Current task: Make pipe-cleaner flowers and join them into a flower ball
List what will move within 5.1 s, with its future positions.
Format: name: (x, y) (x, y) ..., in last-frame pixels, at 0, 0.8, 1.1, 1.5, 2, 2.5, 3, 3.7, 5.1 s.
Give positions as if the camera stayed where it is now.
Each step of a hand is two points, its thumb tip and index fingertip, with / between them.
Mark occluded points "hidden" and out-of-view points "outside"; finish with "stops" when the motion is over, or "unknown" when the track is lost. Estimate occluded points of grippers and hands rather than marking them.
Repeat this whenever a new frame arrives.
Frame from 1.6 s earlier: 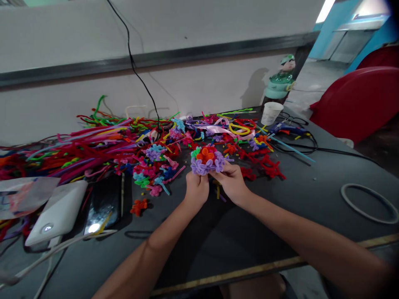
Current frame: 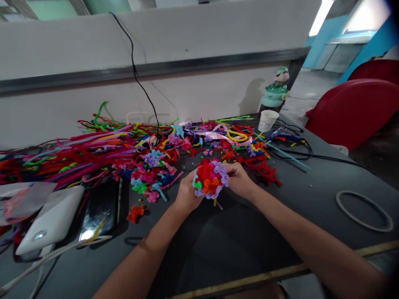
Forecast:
multicolored pipe-cleaner flower ball: (210, 179) (212, 175) (204, 163) (204, 164) (206, 163) (202, 162) (186, 155) (188, 157) (196, 159)
lavender pipe-cleaner flower: hidden hidden hidden hidden (216, 166) (214, 167) (225, 174) stops
red pipe-cleaner flower: hidden hidden hidden hidden hidden hidden hidden (242, 154) (223, 162)
left hand: (208, 183)/(210, 182) (217, 182)/(210, 187) (207, 171)/(205, 173) (205, 173)/(204, 175) (209, 171)/(208, 174) (209, 169)/(209, 169) (192, 162)/(191, 161) (194, 163)/(193, 162) (200, 166)/(199, 171)
right hand: (214, 183)/(216, 184) (214, 179)/(222, 171) (223, 163)/(222, 157) (215, 172)/(211, 170) (219, 163)/(216, 164) (219, 164)/(217, 166) (235, 157)/(232, 157) (241, 155)/(236, 151) (220, 171)/(218, 166)

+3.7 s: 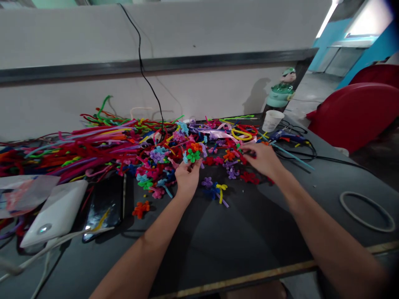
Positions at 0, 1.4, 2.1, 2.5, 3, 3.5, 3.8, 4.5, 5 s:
multicolored pipe-cleaner flower ball: (194, 154) (202, 156) (199, 157) (219, 172) (163, 149) (189, 155) (203, 157) (207, 158) (208, 159)
light blue pipe-cleaner flower: hidden hidden hidden hidden hidden (209, 159) (210, 171) (214, 162) (212, 159)
red pipe-cleaner flower: (248, 153) (231, 159) (227, 146) hidden hidden hidden hidden hidden hidden
left hand: (200, 160)/(199, 159) (206, 163)/(205, 168) (201, 164)/(200, 172) (212, 177)/(209, 184) (175, 156)/(172, 163) unknown
right hand: (248, 154)/(242, 149) (228, 169)/(226, 163) (234, 153)/(232, 145) (208, 193)/(204, 190) (174, 196)/(174, 189) (208, 168)/(207, 168) (215, 172)/(211, 172) (215, 168)/(217, 167) (217, 168)/(215, 166)

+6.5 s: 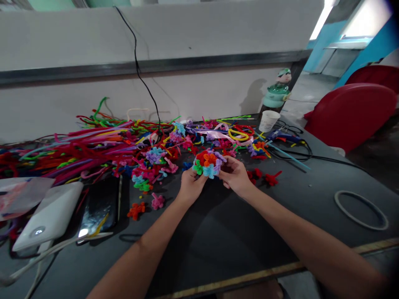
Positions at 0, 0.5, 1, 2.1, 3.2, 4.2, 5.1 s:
multicolored pipe-cleaner flower ball: (208, 164) (202, 159) (200, 158) (229, 185) (189, 154) (197, 156) (206, 162)
light blue pipe-cleaner flower: (209, 171) (204, 163) (201, 161) (219, 186) (190, 158) (198, 158) (214, 159)
red pipe-cleaner flower: hidden hidden hidden hidden (208, 154) (215, 163) (207, 171)
left hand: (211, 172)/(210, 175) (204, 166)/(203, 171) (201, 165)/(201, 170) (215, 187)/(217, 191) (195, 162)/(196, 163) (203, 163)/(204, 163) (207, 172)/(211, 172)
right hand: (212, 173)/(219, 164) (225, 166)/(215, 164) unknown

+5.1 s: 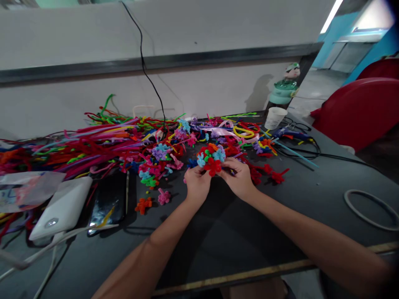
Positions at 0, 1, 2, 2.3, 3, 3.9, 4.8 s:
multicolored pipe-cleaner flower ball: (211, 158) (219, 160) (223, 169) (215, 160) (216, 166) (220, 165) (232, 170)
light blue pipe-cleaner flower: (219, 154) (229, 160) (224, 177) (226, 162) (228, 173) (234, 162) hidden
red pipe-cleaner flower: (213, 167) (224, 171) (236, 169) hidden hidden hidden hidden
left hand: (213, 167)/(216, 168) (215, 170)/(217, 174) (230, 183)/(220, 183) (222, 169)/(221, 169) (214, 170)/(216, 174) (215, 173)/(216, 180) (225, 177)/(227, 176)
right hand: (215, 170)/(216, 169) (224, 167)/(225, 167) (229, 177)/(231, 176) (223, 168)/(226, 166) (228, 161)/(231, 169) (219, 178)/(220, 169) (227, 174)/(240, 180)

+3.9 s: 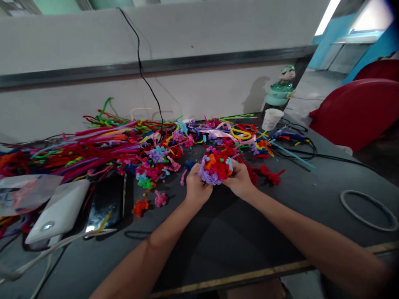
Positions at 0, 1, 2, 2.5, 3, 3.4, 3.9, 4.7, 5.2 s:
multicolored pipe-cleaner flower ball: (216, 167) (228, 172) (183, 150) (192, 153) (193, 153) (194, 153) (190, 152) (188, 152) (186, 150)
yellow pipe-cleaner flower: hidden hidden (230, 166) (230, 166) (230, 166) (229, 164) (216, 169) stops
lavender pipe-cleaner flower: hidden hidden hidden hidden hidden hidden (215, 138) (199, 168) (200, 172)
left hand: (211, 175)/(212, 182) (220, 180)/(222, 179) (192, 155)/(190, 162) (198, 160)/(194, 164) (199, 159)/(197, 165) (199, 159)/(199, 162) (196, 157)/(196, 164) (197, 156)/(196, 158) (194, 154)/(192, 158)
right hand: (214, 180)/(216, 171) (223, 177)/(235, 182) (228, 178)/(210, 190) unknown

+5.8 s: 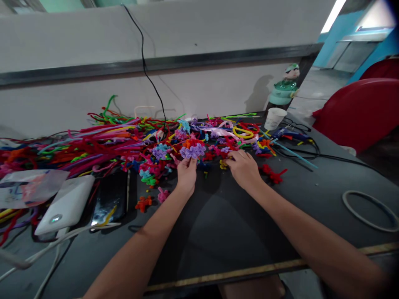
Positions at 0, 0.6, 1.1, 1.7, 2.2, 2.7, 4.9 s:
multicolored pipe-cleaner flower ball: (193, 149) (202, 153) (184, 149) stops
yellow pipe-cleaner flower: (223, 164) (230, 157) hidden hidden hidden hidden hidden
left hand: (198, 154)/(199, 157) (205, 158)/(205, 156) (187, 154)/(189, 152) stops
right hand: (227, 162)/(223, 162) (227, 161)/(224, 158) (222, 165)/(210, 155) (223, 162)/(224, 162) (253, 152)/(242, 145) (242, 156)/(235, 152) unknown

